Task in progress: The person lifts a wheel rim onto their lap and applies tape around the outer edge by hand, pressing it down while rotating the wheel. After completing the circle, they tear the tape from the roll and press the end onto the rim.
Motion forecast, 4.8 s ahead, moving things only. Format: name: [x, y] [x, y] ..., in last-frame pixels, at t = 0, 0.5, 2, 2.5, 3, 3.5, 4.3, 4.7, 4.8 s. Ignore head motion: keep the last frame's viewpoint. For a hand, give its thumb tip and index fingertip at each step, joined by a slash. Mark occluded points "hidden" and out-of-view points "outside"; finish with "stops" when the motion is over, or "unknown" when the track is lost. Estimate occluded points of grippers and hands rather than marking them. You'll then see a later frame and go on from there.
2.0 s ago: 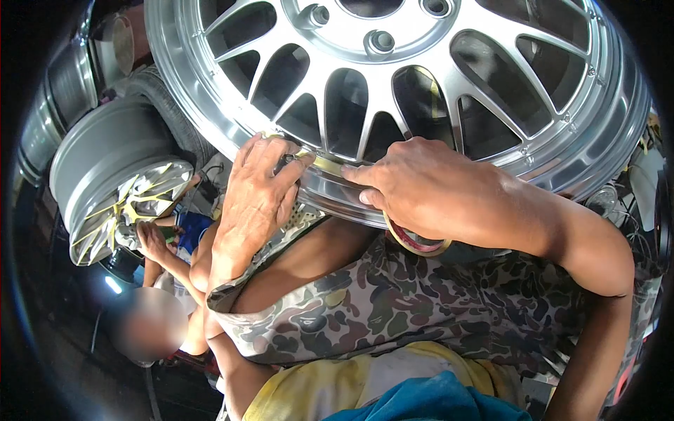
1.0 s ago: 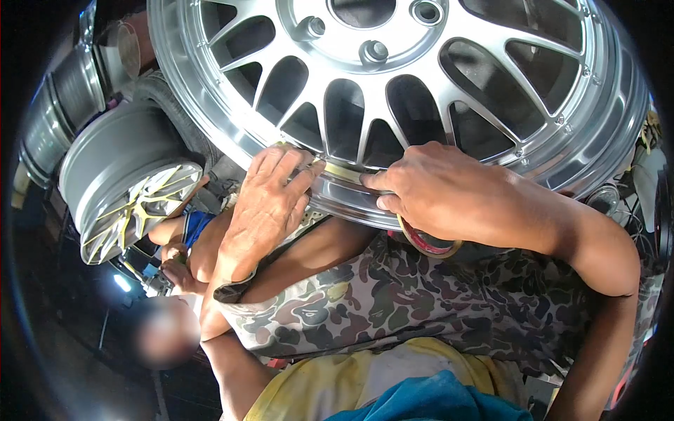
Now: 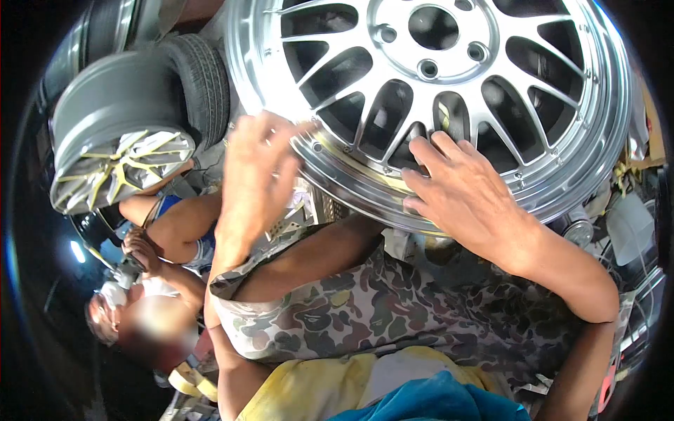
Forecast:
silver mesh-spoke wheel rim: [430, 68] [432, 54] [447, 39] [444, 39] [444, 38] [444, 38] [442, 30] stops
yellow masking tape roll: [434, 184] [385, 142] stops
left hand: [288, 156]/[306, 127] [274, 129]/[266, 107] [246, 78]/[265, 65] [250, 89]/[272, 87] [252, 90]/[274, 86] [252, 90]/[276, 82] [255, 88]/[281, 74] stops
right hand: [412, 201]/[410, 170] [518, 73]/[519, 40] [607, 73]/[613, 77] [605, 70]/[613, 77] [604, 70]/[614, 81] [606, 71]/[613, 79] [603, 72]/[601, 73] stops

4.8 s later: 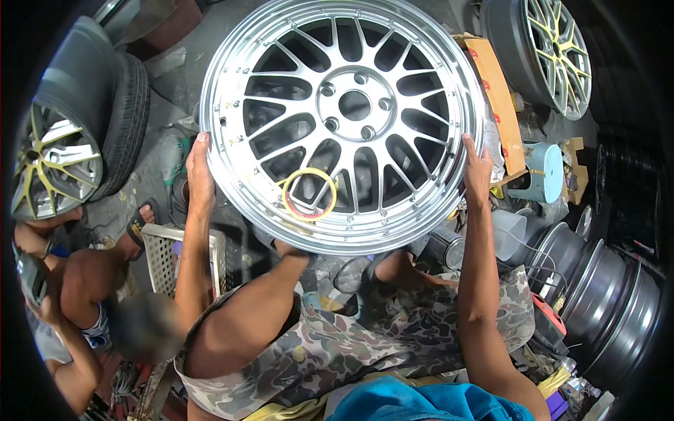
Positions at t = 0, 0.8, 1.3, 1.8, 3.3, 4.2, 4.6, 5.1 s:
right hand: [466, 132]/[463, 134] [466, 133]/[465, 134] [467, 136]/[466, 138] [466, 133]/[469, 139] [465, 133]/[464, 136] [464, 133]/[464, 138] [466, 133]/[464, 137] [417, 125]/[430, 115]

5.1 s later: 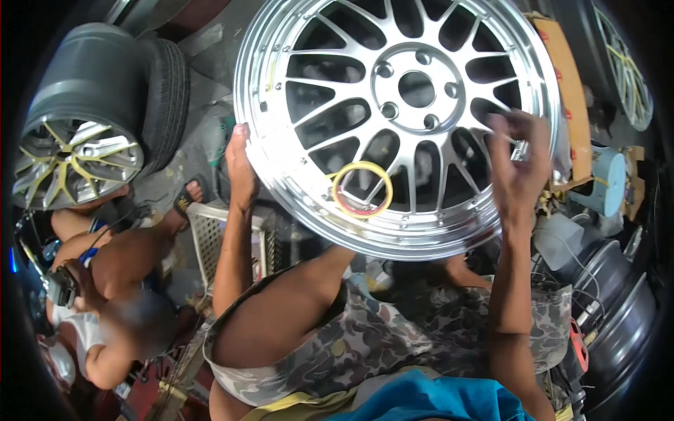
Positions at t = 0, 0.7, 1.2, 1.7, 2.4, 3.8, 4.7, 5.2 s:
silver mesh-spoke wheel rim: [405, 107] [414, 141] stops
yellow masking tape roll: [362, 189] [353, 194] [353, 240] [365, 255] [382, 275] [391, 273] [395, 270] [403, 270]
left hand: [236, 124]/[262, 118] [237, 151]/[235, 138] [276, 158]/[282, 145] [281, 162]/[287, 151] [286, 168]/[295, 156] [297, 192]/[310, 178] [306, 196]/[318, 183] [308, 200]/[322, 186]
right hand: [490, 125]/[505, 115] [378, 180]/[373, 160] [354, 206]/[350, 211] [373, 218]/[360, 206] [366, 236]/[351, 212] [371, 238]/[357, 221] [371, 229]/[359, 217] [376, 229]/[357, 214]

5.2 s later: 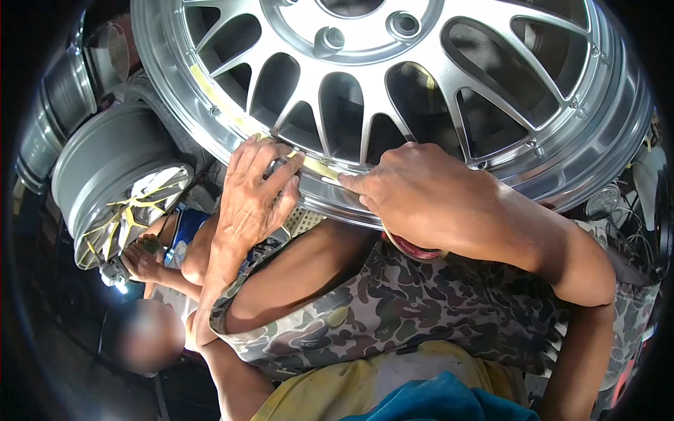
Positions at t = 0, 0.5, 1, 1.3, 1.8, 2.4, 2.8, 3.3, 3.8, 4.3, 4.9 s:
silver mesh-spoke wheel rim: [371, 65] [371, 65] [371, 65] [371, 65] [352, 8] [345, 8] [355, 8] [364, 6] [333, 7] [326, 20] [354, 55]
yellow masking tape roll: [416, 240] [416, 241] [413, 185] [409, 147] [409, 147] [409, 147] [409, 147] [306, 134] [304, 138] [304, 138] [286, 152]
left hand: [289, 176]/[300, 155] [301, 186]/[314, 161] [325, 196]/[336, 171] [214, 159]/[192, 144] [217, 139]/[226, 118] [154, 47]/[173, 29] [151, 51]/[169, 34] [155, 60]/[165, 48] [155, 61]/[166, 50] [153, 62]/[163, 49] [178, 117]/[181, 103]
right hand: [371, 191]/[348, 174] [375, 188]/[352, 170] [359, 199]/[357, 167] [379, 74]/[361, 24] unknown

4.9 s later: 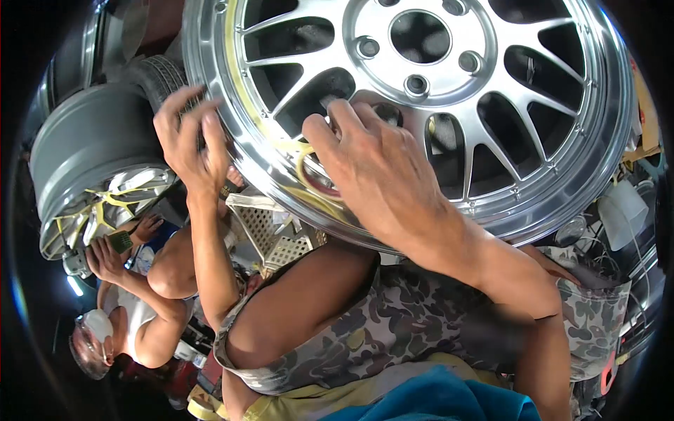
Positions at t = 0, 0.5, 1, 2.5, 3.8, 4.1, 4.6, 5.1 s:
yellow masking tape roll: [321, 172] [323, 222] [352, 252] [361, 263] [372, 262] [382, 260] [387, 264] [391, 267]
left hand: [208, 106]/[213, 91] [247, 135]/[256, 116] [254, 138]/[261, 121] [277, 169]/[287, 147] [295, 184]/[303, 163] [288, 172]/[297, 153] [307, 196]/[318, 174] [282, 165]/[292, 149]
right hand: [338, 158]/[335, 143] [323, 190]/[314, 177] [329, 200]/[325, 178] [340, 207]/[327, 178] [360, 217]/[357, 204] [366, 215]/[355, 194] stops

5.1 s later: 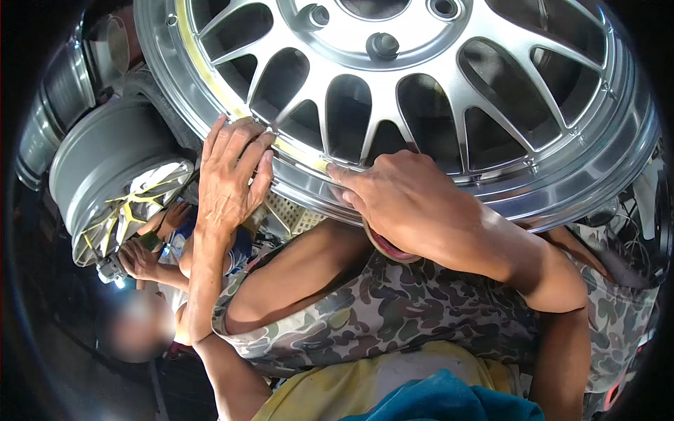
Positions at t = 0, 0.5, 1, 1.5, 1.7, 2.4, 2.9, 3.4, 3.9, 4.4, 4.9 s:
silver mesh-spoke wheel rim: [384, 72] [384, 72] [384, 72] [384, 72] [384, 72] [384, 72] [384, 72] [363, 49] [371, 37] [364, 36] [374, 12]
yellow masking tape roll: [392, 242] [398, 242] [398, 243] [405, 245] [409, 242] [408, 240] [394, 177] [409, 131] [409, 131] [409, 131] [325, 134]
left hand: [263, 150]/[270, 132] [288, 169]/[295, 149] [301, 179]/[308, 159] [293, 173]/[300, 152] [294, 175]/[301, 153] [312, 190]/[321, 164] [216, 144]/[205, 126] [225, 132]/[222, 121] [182, 88]/[182, 81] [156, 61]/[160, 53] [153, 68]/[162, 55]
right hand: [353, 193]/[344, 171] [359, 192]/[341, 167] [359, 196]/[344, 173] [366, 198]/[348, 176] [372, 194]/[351, 175] [374, 197]/[359, 175] [364, 185]/[367, 157] unknown

